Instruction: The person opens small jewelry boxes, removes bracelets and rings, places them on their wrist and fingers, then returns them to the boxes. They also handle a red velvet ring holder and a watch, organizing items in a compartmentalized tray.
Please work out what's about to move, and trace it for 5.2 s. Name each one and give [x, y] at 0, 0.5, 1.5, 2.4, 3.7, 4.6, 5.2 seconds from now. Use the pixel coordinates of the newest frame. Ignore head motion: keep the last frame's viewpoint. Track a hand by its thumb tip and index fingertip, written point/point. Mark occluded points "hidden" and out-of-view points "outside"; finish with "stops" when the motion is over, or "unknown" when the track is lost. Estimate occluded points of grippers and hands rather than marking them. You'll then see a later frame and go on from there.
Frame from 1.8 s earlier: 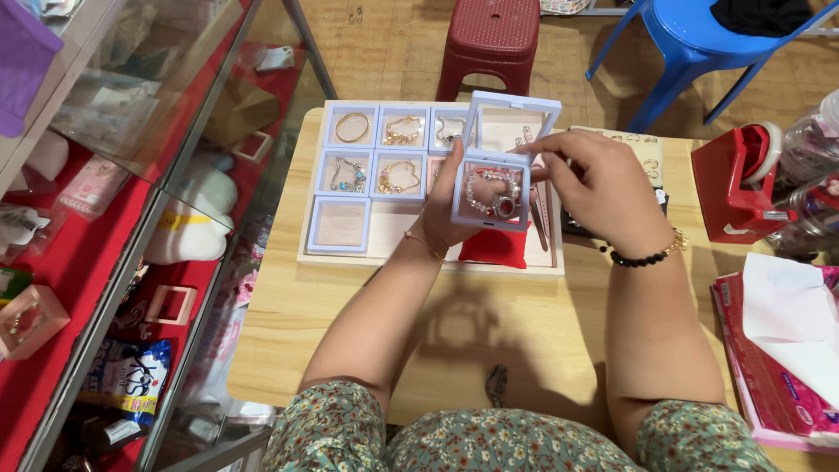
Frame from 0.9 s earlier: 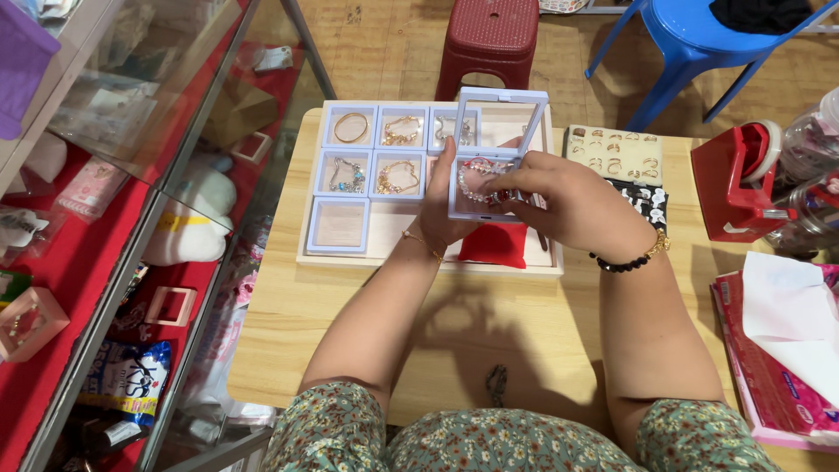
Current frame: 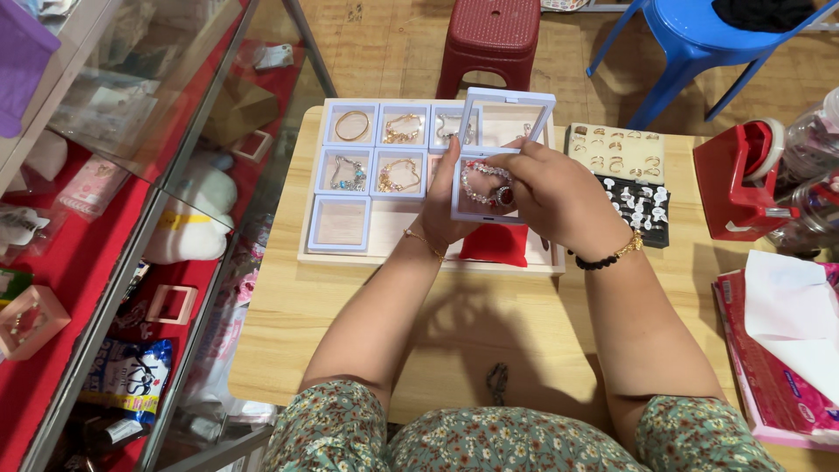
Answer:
lavender square display box: [490, 189] [494, 187] [487, 121] [495, 114] [401, 204] [400, 224] [393, 227]
pink beaded bracelet watch with red face: [489, 185] [495, 187] [488, 124] [495, 119] [401, 206] [401, 225] [395, 230]
thin gold chain bracelet with beads: [423, 243] [425, 242] [404, 233] [399, 233] [297, 231] [298, 224] [305, 231]
left hand: [452, 137]/[520, 143] [449, 135]/[532, 146] [447, 126]/[480, 123] [479, 151]/[492, 149] [380, 199]/[373, 198] [375, 221]/[365, 222] [375, 153]/[371, 158]
right hand: [516, 177]/[492, 162] [533, 136]/[534, 102] [532, 135]/[519, 143] [541, 131]/[525, 123] [502, 180]/[495, 178] [442, 232]/[439, 223] [438, 235]/[426, 219]

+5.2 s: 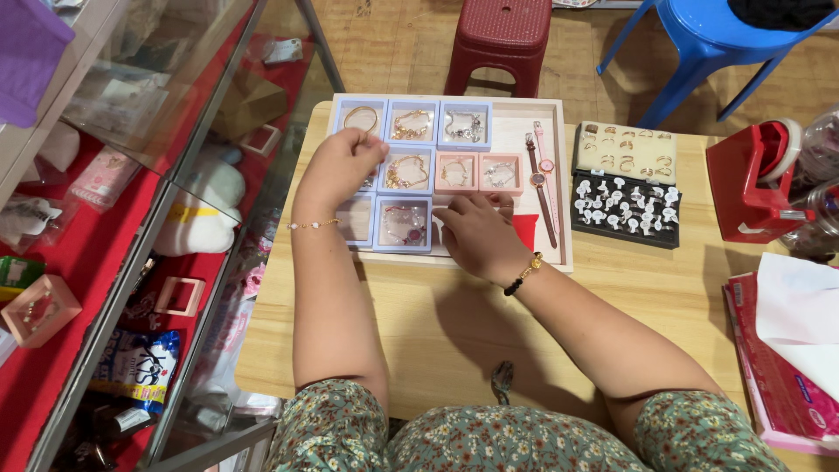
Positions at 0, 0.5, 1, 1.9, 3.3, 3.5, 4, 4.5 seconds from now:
thin gold chain bracelet with beads: [313, 224] [394, 222] [380, 227] [367, 233] [385, 219] [385, 219] [375, 223] [372, 229]
left hand: [385, 148]/[380, 153] [413, 104]/[416, 91] [398, 100]/[397, 89] [363, 102]/[362, 94] [378, 109]/[377, 100] [376, 108]/[375, 98] [374, 111]/[373, 104] [372, 100]/[370, 94]
right hand: [447, 231]/[435, 214] [426, 238]/[418, 218] [416, 252]/[390, 203] [400, 247]/[395, 236] [413, 225]/[411, 222] [418, 220]/[413, 218] [400, 249]/[393, 243] [397, 243]/[393, 223]

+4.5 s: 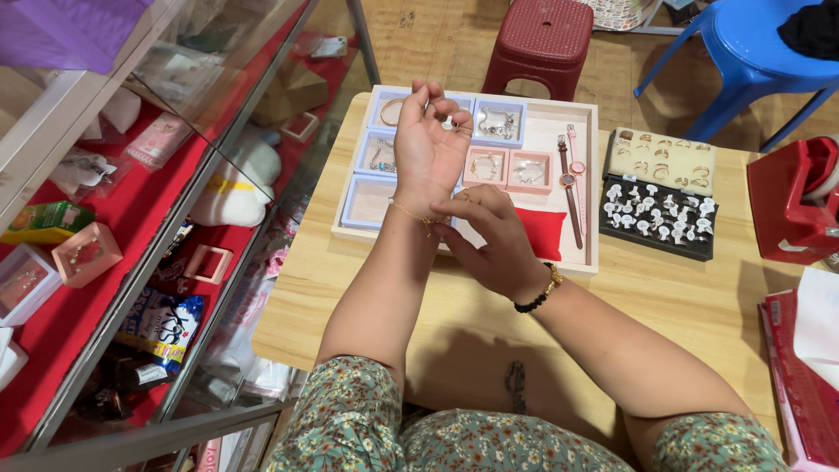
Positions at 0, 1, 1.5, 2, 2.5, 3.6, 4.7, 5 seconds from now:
thin gold chain bracelet with beads: [416, 214] [420, 214] [429, 210] [428, 211] [441, 206] [601, 139] [582, 141] [548, 145]
left hand: [422, 87]/[420, 82] [419, 91]/[418, 85] [427, 93]/[427, 85] [437, 91]/[438, 81] [440, 89]/[440, 79] [566, 191]/[590, 189] [530, 115]/[536, 96] [541, 122]/[550, 100]
right hand: [438, 231]/[438, 209] [440, 226]/[446, 216] [447, 220]/[456, 213] [447, 223]/[452, 214] [458, 202]/[470, 196] [624, 99]/[625, 107] [654, 97]/[661, 108] [564, 141]/[582, 144]

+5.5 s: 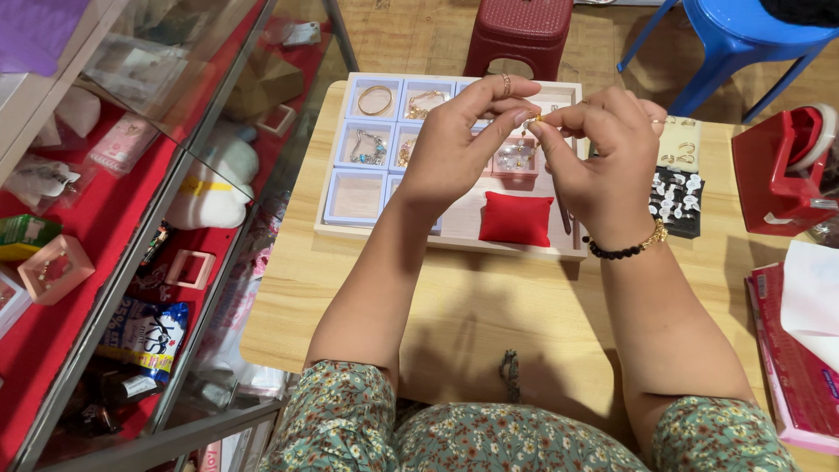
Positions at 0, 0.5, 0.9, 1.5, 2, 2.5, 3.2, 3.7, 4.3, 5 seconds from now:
thin gold chain bracelet with beads: [527, 131] [529, 131] [532, 131] [523, 145] [523, 141] [522, 142] [515, 157] [520, 158] [535, 159] [517, 174]
left hand: [521, 114]/[534, 88] [528, 115]/[539, 85] [513, 120]/[545, 83] [515, 119]/[529, 77] [519, 119]/[532, 76] [518, 117]/[531, 75] [523, 123]/[530, 83] [523, 128]/[532, 89] [514, 121]/[520, 77] [404, 159]/[399, 123]
right hand: [537, 133]/[553, 134] [540, 131]/[556, 139] [543, 130]/[557, 136] [534, 141]/[553, 144] [537, 139]/[551, 144] [533, 142]/[550, 147] [527, 149]/[543, 152] [529, 154]/[541, 152] [541, 143]/[535, 139] [533, 154]/[523, 152]

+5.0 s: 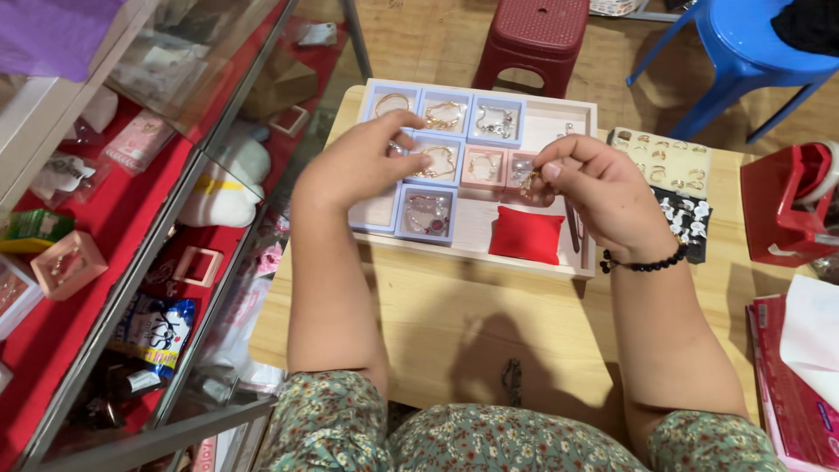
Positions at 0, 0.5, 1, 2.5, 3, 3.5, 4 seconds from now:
lavender square display box: [374, 210] [371, 204] [369, 203] [519, 149] [524, 151] [517, 153] [530, 160]
thin gold chain bracelet with beads: [535, 186] [497, 218] [458, 237] hidden hidden hidden hidden
left hand: [424, 165]/[421, 130] [365, 230]/[363, 224] [369, 221]/[365, 213] [518, 187]/[481, 85] [522, 188]/[490, 84] [518, 187]/[489, 92] [532, 195]/[500, 89]
right hand: [553, 167]/[543, 165] [506, 207]/[497, 203] [454, 242]/[450, 223] [527, 174]/[518, 133] [533, 171]/[519, 137] [526, 176]/[514, 149] [540, 187]/[528, 132]

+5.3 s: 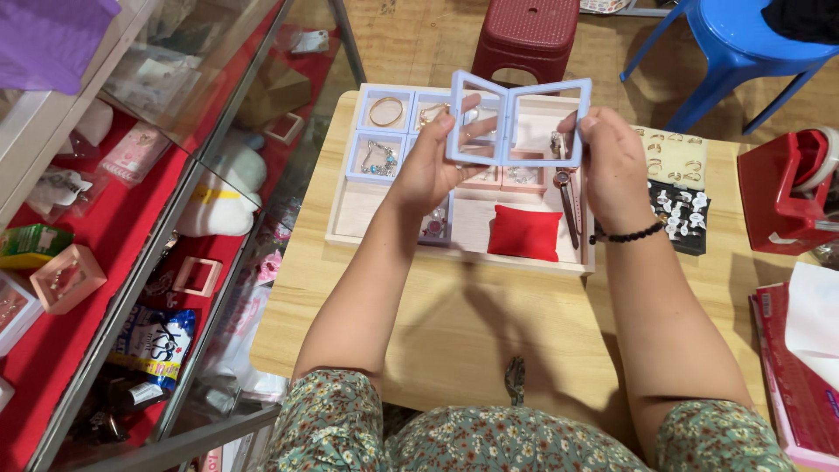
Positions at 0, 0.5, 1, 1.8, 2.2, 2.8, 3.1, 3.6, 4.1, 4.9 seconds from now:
lavender square display box: [498, 122] [520, 215] [523, 186] [542, 198] [545, 199] [527, 186] [525, 188] stops
thin gold chain bracelet with beads: [558, 144] [588, 147] [622, 150] [545, 182] [540, 188] [518, 193] [524, 182] [522, 184] stops
left hand: [447, 116]/[479, 101] [516, 146]/[572, 187] [489, 145]/[532, 145] [503, 160]/[540, 151] [505, 162]/[549, 163] [486, 152]/[526, 132] [479, 152]/[522, 127] [475, 148]/[521, 122] [476, 149]/[523, 123] [481, 154]/[526, 129]
right hand: [588, 120]/[566, 127] [603, 154]/[594, 168] [632, 128]/[626, 119] [556, 160]/[553, 151] [545, 170]/[541, 159] [534, 204]/[518, 192] [552, 173]/[543, 163] [560, 196]/[540, 183] [562, 196]/[535, 189] [548, 187]/[518, 166]

